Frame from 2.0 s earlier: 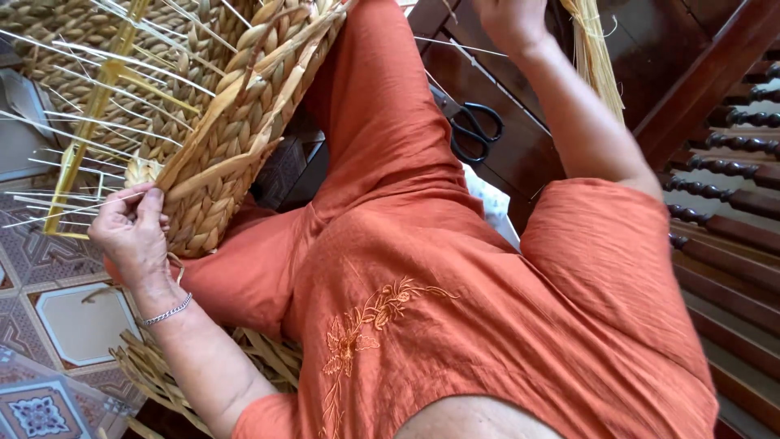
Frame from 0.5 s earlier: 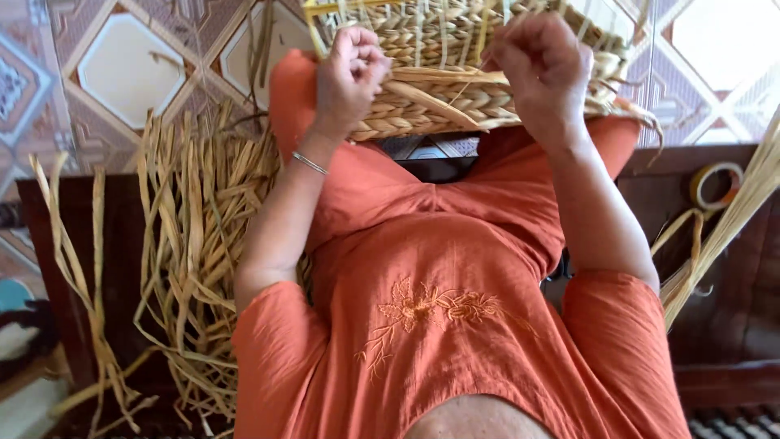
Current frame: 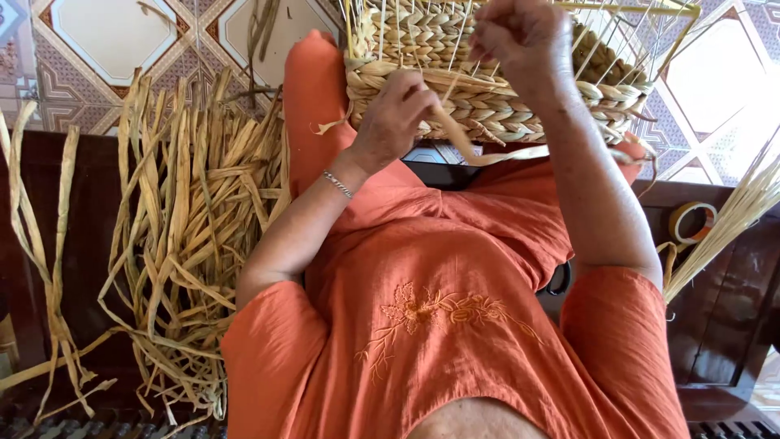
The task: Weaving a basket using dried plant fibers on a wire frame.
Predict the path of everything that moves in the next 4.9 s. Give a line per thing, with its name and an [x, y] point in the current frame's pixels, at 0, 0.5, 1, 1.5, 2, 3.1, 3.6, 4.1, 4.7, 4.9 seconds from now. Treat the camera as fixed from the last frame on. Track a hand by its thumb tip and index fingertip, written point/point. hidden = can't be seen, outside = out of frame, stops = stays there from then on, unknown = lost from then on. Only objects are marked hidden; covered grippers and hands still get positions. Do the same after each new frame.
thin pale stick: [456, 80] [420, 51] hidden hidden hidden hidden hidden hidden hidden hidden
left hand: [437, 106]/[435, 101] [414, 83]/[407, 67] [426, 67]/[428, 63] [417, 62]/[412, 37] [432, 87]/[452, 58] [449, 59]/[447, 39] [454, 78]/[473, 73] [483, 107]/[460, 96] [462, 95]/[460, 81] [460, 95]/[456, 87]
right hand: [487, 21]/[478, 20] [426, 42]/[426, 41] [443, 111]/[458, 106] [465, 75]/[492, 86] [496, 70]/[502, 74] [495, 91]/[507, 95] [499, 105]/[504, 107] [503, 77]/[511, 87] [477, 87]/[504, 96] [479, 73]/[500, 81]

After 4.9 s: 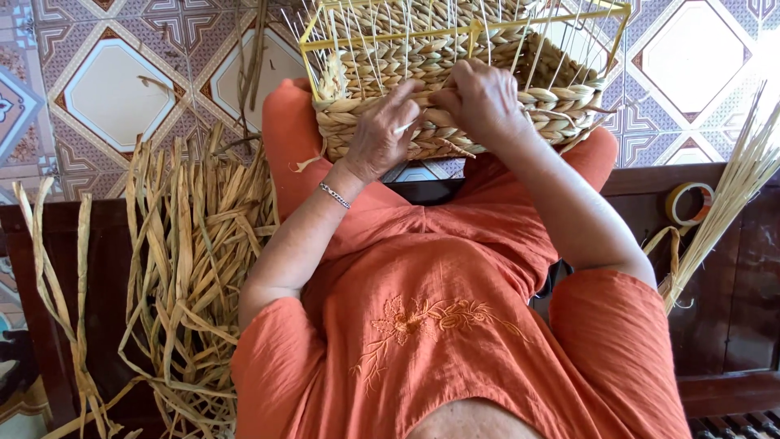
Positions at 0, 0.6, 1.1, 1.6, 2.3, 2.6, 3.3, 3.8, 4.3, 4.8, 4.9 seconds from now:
left hand: [421, 109]/[415, 103] [417, 73]/[421, 69] [429, 79]/[441, 74] [437, 120]/[451, 94] [441, 109]/[433, 102] [436, 88]/[427, 70] [439, 97]/[460, 82] [450, 77]/[443, 65] [445, 102]/[446, 94] [460, 79]/[464, 68] [468, 57]/[484, 40]
right hand: [438, 86]/[459, 91] [567, 120]/[584, 120] [496, 141]/[503, 132] [478, 62]/[478, 71] [451, 80]/[490, 67] [468, 94]/[493, 108] [488, 122]/[506, 118] [501, 75]/[496, 76] [465, 74]/[463, 72] [475, 65]/[469, 56] [472, 67]/[469, 56]

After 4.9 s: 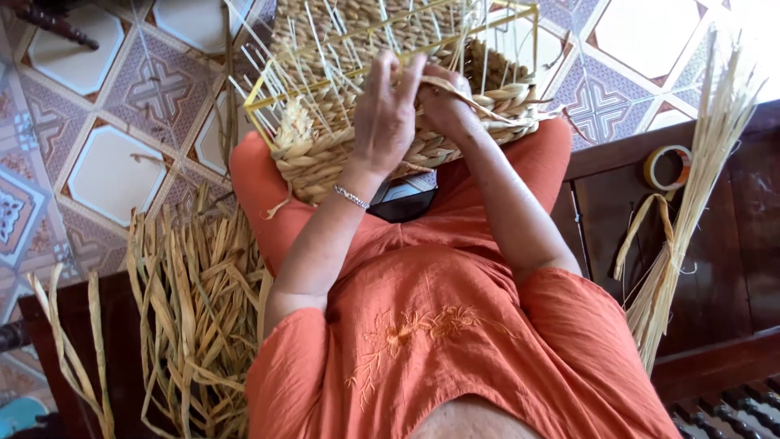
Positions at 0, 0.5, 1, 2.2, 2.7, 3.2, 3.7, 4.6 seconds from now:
woven fiber basket on yellow wire frame: [396, 102] [399, 98] [390, 103] [367, 117] [375, 111] [384, 104] stops
left hand: [406, 80]/[416, 62] [328, 92]/[336, 91] [259, 119]/[261, 122] [235, 120]/[239, 124] [310, 117]/[310, 114] [411, 97]/[407, 106] [399, 143]/[414, 120] [403, 114]/[401, 111]
right hand: [419, 85]/[415, 75] [431, 73]/[424, 66] [427, 98]/[421, 99] [519, 120]/[507, 138] [578, 121]/[565, 125] [448, 170]/[453, 151] [440, 110]/[446, 113] [435, 126]/[450, 117]

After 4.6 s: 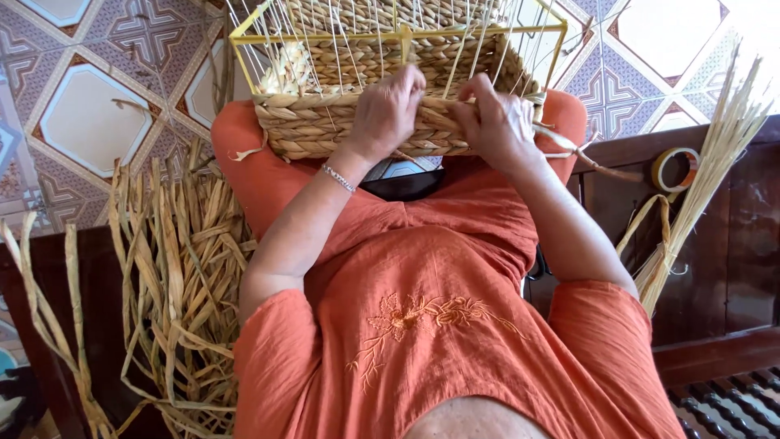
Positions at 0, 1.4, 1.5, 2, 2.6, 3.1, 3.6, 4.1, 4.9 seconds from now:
woven fiber basket on yellow wire frame: [400, 78] [394, 79] [400, 81] [388, 82] [391, 91] [363, 97] [389, 79] [391, 74] [393, 72]
long dried plant fiber strand: hidden hidden hidden hidden hidden [331, 134] [605, 159] [596, 119] [552, 109]
left hand: [420, 87]/[419, 84] [437, 106]/[434, 100] [435, 103]/[432, 104] [456, 77]/[458, 43] [151, 222]/[142, 215] [295, 181]/[293, 177] [423, 101]/[421, 83] [424, 110]/[424, 104] [439, 61]/[447, 38]
right hand: [453, 105]/[469, 97] [454, 93]/[475, 92] [454, 94]/[478, 92] [486, 110]/[495, 111] [484, 121]/[492, 124] [416, 153]/[416, 137] [712, 96]/[700, 93] [493, 92]/[504, 92] [471, 125]/[493, 115]

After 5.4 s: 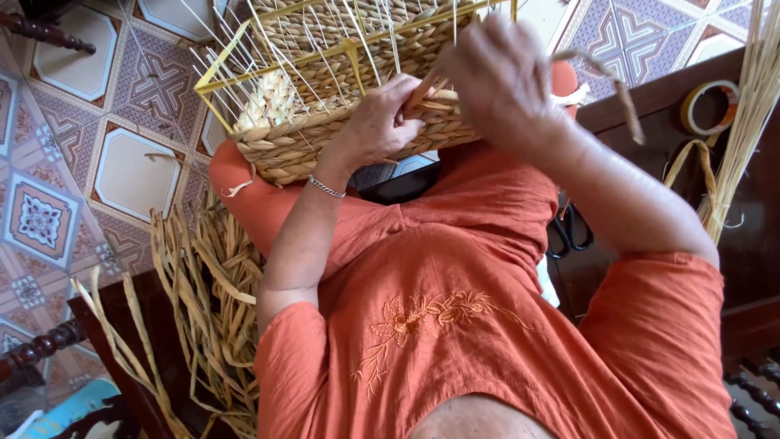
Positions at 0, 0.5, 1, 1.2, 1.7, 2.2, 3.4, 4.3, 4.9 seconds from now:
woven fiber basket on yellow wire frame: [360, 88] [362, 87] [355, 83] [348, 83] [353, 87] [353, 89] [332, 91] [343, 89] [344, 89]
long dried plant fiber strand: [536, 100] [514, 120] [522, 104] [512, 105] hidden hidden hidden hidden hidden
left hand: [412, 118]/[428, 92] [428, 97]/[424, 78] [421, 75]/[416, 63] [421, 68]/[405, 23] [423, 94]/[449, 77] [452, 99]/[443, 89] [428, 71]/[441, 56] [462, 92]/[457, 77] [460, 71]/[448, 62]
right hand: [451, 71]/[453, 64] [479, 73]/[489, 66] [462, 95]/[489, 94] [468, 101]/[486, 85] [471, 103]/[456, 85] [473, 65]/[477, 69] [484, 126]/[498, 108] [495, 72]/[502, 63] [493, 89]/[512, 87]

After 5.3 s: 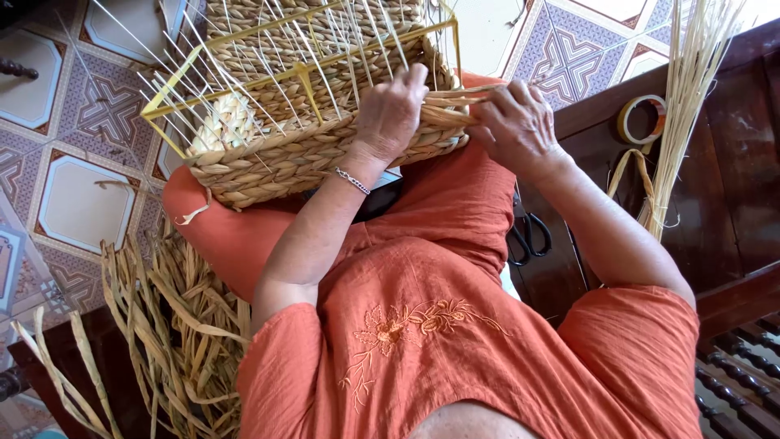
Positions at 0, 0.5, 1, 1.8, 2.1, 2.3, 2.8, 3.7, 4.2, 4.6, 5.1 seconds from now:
woven fiber basket on yellow wire frame: [312, 107] [316, 104] [313, 103] [307, 103] [314, 106] [314, 107] [310, 109] [302, 116] [314, 122] [310, 60] [333, 44]
left hand: [425, 80]/[416, 60] [438, 123]/[448, 84] [443, 99]/[436, 94] [437, 68]/[445, 54] [440, 90]/[454, 72] [450, 93]/[446, 85] [444, 77]/[443, 78] [451, 74]/[437, 92] [432, 54]/[423, 80] [294, 2]/[292, 41] [224, 87]/[226, 112]
right hand: [464, 128]/[480, 111] [478, 88]/[477, 81] [449, 95]/[473, 72] [474, 127]/[479, 100] [511, 69]/[512, 69] [490, 46]/[479, 41] [462, 63]/[451, 49] [491, 47]/[487, 50] [551, 27]/[515, 28] [467, 19]/[456, 21] [435, 55]/[479, 3]

